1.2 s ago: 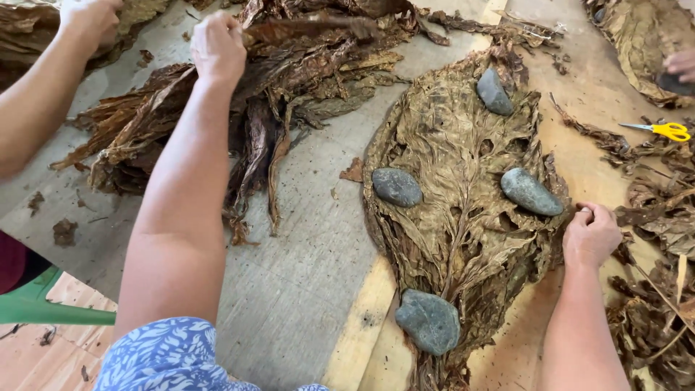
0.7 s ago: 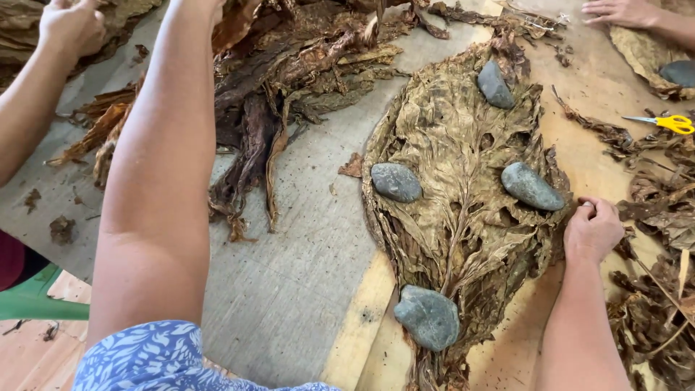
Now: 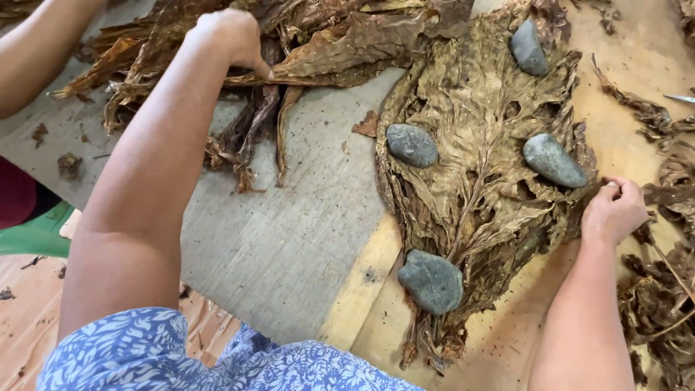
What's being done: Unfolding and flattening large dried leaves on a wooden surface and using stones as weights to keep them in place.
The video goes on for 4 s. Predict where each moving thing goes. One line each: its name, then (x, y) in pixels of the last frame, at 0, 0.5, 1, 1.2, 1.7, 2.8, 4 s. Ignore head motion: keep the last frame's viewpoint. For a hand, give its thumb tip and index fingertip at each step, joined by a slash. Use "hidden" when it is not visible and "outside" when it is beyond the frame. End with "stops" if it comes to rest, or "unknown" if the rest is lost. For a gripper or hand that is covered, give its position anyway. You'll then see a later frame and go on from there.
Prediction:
large dried brown leaf: (353, 50) (351, 44) outside outside (436, 64) (497, 106) (661, 99)
left hand: (278, 81)/(248, 51) (283, 37)/(274, 48) outside outside (500, 133)/(501, 131) (459, 132)/(457, 132) unknown
right hand: (619, 186)/(606, 179) (617, 185)/(606, 178) (615, 184)/(607, 179) (616, 186)/(606, 180) (535, 111)/(530, 108) (619, 148)/(610, 145) outside

